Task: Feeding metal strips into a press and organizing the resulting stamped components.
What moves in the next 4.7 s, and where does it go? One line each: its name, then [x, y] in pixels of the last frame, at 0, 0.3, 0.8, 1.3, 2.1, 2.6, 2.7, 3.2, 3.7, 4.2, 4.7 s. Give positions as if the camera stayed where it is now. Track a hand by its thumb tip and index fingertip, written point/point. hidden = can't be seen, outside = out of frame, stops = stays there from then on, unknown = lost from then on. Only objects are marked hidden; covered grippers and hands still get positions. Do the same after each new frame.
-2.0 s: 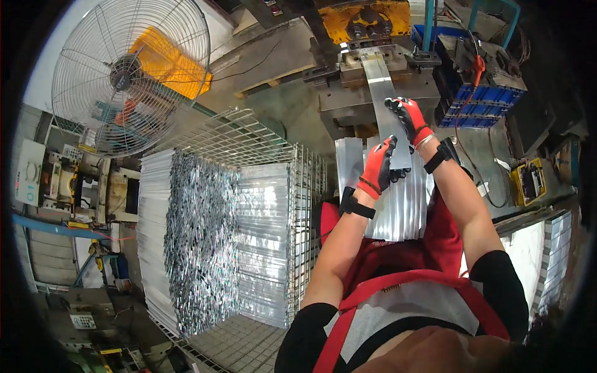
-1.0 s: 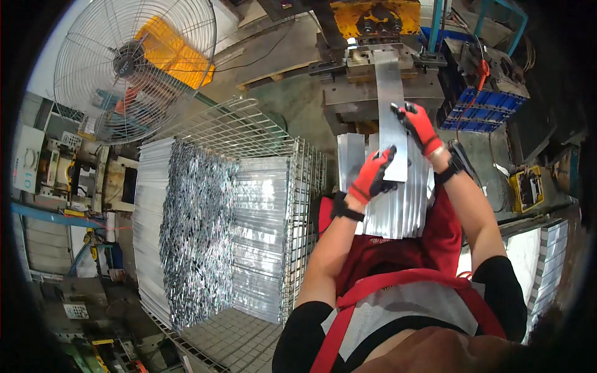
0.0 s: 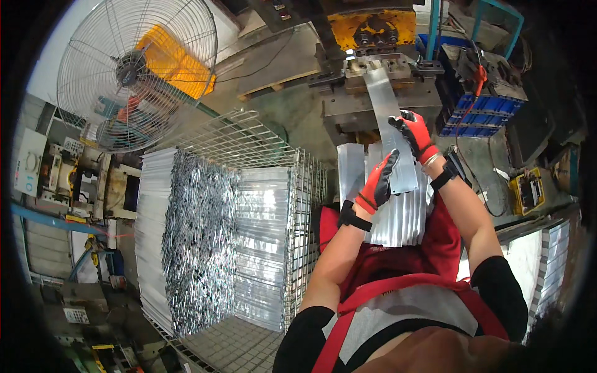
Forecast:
flat metal strip: [391, 126] [392, 119] [392, 118] [393, 118] [371, 175] [358, 189] hidden hidden hidden hidden hidden
flat metal strip: hidden hidden hidden hidden hidden hidden hidden hidden hidden [393, 197] [390, 183]
left hand: [391, 158]/[400, 154] [394, 152]/[410, 163] [392, 147]/[406, 154] [394, 147]/[408, 156] [382, 229]/[359, 221] [386, 222]/[363, 209] [394, 224]/[374, 210] [399, 230]/[384, 212] [400, 233]/[381, 209] [387, 230]/[381, 213] [379, 225]/[383, 209]
right hand: [396, 117]/[397, 121] [396, 108]/[394, 110] [397, 105]/[392, 105] [397, 106]/[393, 106] [416, 177]/[401, 176] [428, 184]/[413, 182] [427, 183]/[412, 181] [421, 185]/[407, 184] [419, 188]/[405, 187] [418, 184]/[409, 180] [416, 183]/[398, 173]

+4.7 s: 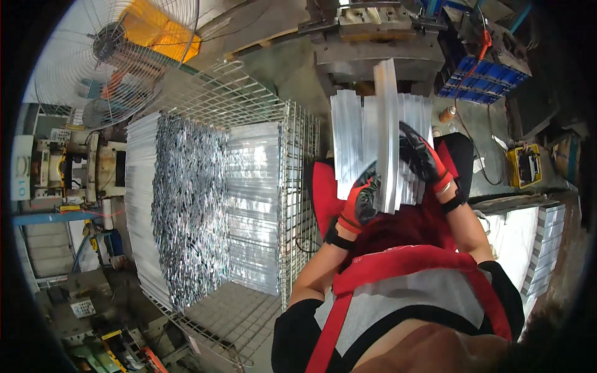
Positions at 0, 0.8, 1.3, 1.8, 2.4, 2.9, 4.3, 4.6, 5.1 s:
flat metal strip: [388, 135] [394, 69] [391, 68] [388, 69] [394, 116] [394, 74] [393, 66] [401, 84] [366, 141]
left hand: [377, 181]/[381, 163] [396, 102]/[417, 112] [395, 98]/[402, 100] [391, 97]/[400, 102] [369, 141]/[365, 121] [387, 115]/[396, 110] [394, 100]/[405, 103] [401, 124]/[407, 130] [366, 168]/[360, 173]
right hand: [417, 137]/[396, 126] [395, 61]/[402, 68] [396, 56]/[390, 58] [393, 57]/[388, 59] [417, 116]/[405, 100] [398, 64]/[407, 71] [397, 54]/[394, 54] [412, 73]/[407, 73] [408, 146]/[399, 141]

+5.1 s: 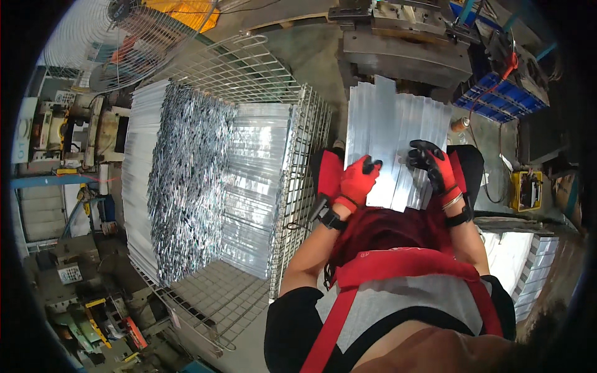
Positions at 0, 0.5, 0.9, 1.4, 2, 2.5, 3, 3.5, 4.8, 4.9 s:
flat metal strip: hidden hidden hidden [431, 106] [420, 68] [420, 69] [419, 68] [433, 121] [418, 69] [418, 69]
left hand: [379, 165]/[371, 169] [396, 177]/[376, 163] [406, 195]/[392, 167] [425, 180]/[419, 149] [415, 103]/[432, 117] [419, 99]/[430, 111] [417, 101]/[427, 111] [381, 150]/[379, 129] [417, 101]/[418, 110] [417, 101]/[418, 111]
right hand: [424, 151]/[416, 145] [435, 153]/[427, 149] [440, 153]/[431, 148] [437, 130]/[426, 119] [424, 63]/[417, 63] [425, 64]/[418, 61] [424, 63]/[418, 60] [437, 133]/[430, 112] [424, 56]/[417, 54] [424, 57]/[417, 54]

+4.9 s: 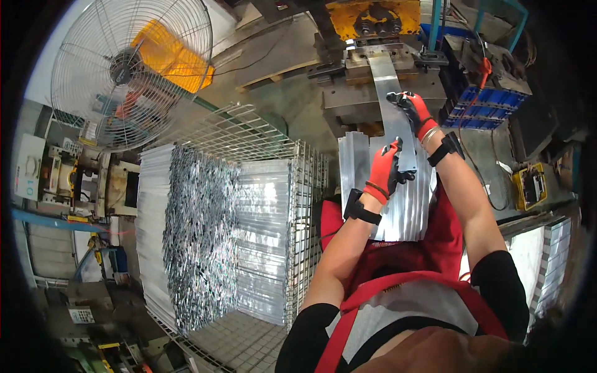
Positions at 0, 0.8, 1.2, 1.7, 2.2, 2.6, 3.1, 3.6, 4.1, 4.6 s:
flat metal strip: [392, 110] [398, 118] [400, 179] [365, 187] hidden hidden hidden hidden hidden hidden
flat metal strip: hidden hidden hidden hidden hidden [409, 151] [396, 111] [393, 110] [393, 109] [394, 119]
left hand: [395, 142]/[398, 151] [400, 155]/[406, 159] [405, 224]/[401, 212] [390, 220]/[364, 204] [394, 226]/[382, 204] [401, 190]/[403, 181] [398, 145]/[415, 156] [395, 139]/[406, 150] [395, 139]/[405, 149] [389, 165]/[390, 169]
right hand: [397, 96]/[390, 95] [406, 103]/[397, 100] [410, 171]/[395, 173] [430, 181]/[417, 180] [430, 182]/[418, 180] [413, 150]/[408, 148] [399, 104]/[392, 103] [396, 102]/[390, 101] [397, 101]/[390, 101] [401, 120]/[404, 107]

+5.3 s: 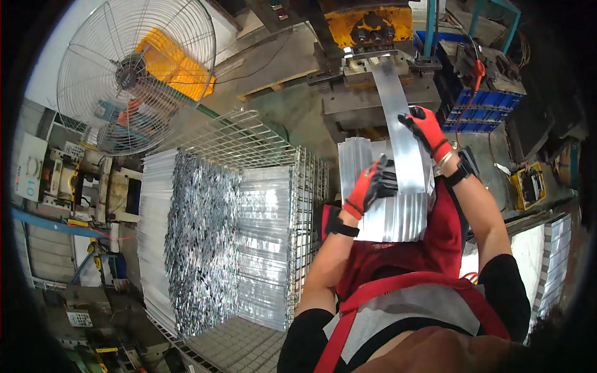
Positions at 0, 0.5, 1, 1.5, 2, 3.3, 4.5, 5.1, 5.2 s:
flat metal strip: [399, 124] [392, 114] [396, 115] [398, 115] [384, 187] hidden hidden hidden hidden
flat metal strip: hidden hidden hidden hidden hidden hidden [404, 150] [395, 113] [391, 111]
left hand: [374, 161]/[387, 161] [392, 143]/[406, 147] [397, 142]/[408, 147] [398, 147]/[411, 149] [375, 208]/[370, 207] [387, 212]/[374, 199] [400, 192]/[404, 186] [396, 150]/[411, 158] [395, 146]/[406, 154]
right hand: [405, 114]/[411, 121] [398, 100]/[394, 103] [399, 99]/[396, 101] [403, 101]/[398, 100] [412, 178]/[405, 175] [382, 154]/[386, 135] [415, 135]/[407, 133] [396, 101]/[396, 104] [394, 99]/[391, 101]

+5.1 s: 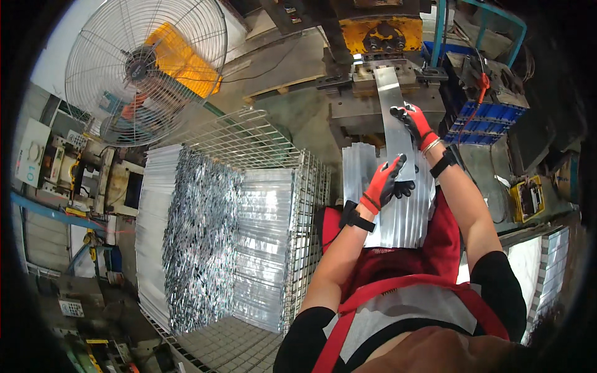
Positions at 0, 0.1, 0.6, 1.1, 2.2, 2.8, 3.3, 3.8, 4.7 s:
flat metal strip: [396, 121] [391, 119] [391, 122] [398, 122] [397, 129] [394, 123] [394, 124] [406, 150] [362, 194]
left hand: [396, 157]/[410, 165] [394, 153]/[406, 161] [397, 154]/[400, 160] [398, 155]/[401, 158] [392, 164]/[407, 168] [395, 148]/[395, 158] [394, 148]/[399, 154] [401, 193]/[413, 180] [373, 230]/[352, 218]
right hand: [396, 109]/[396, 112] [394, 107]/[391, 109] [396, 108]/[391, 109] [397, 107]/[392, 108] [396, 113]/[403, 119] [397, 104]/[390, 104] [395, 105]/[389, 105] [414, 135]/[401, 131] [387, 166]/[388, 141]

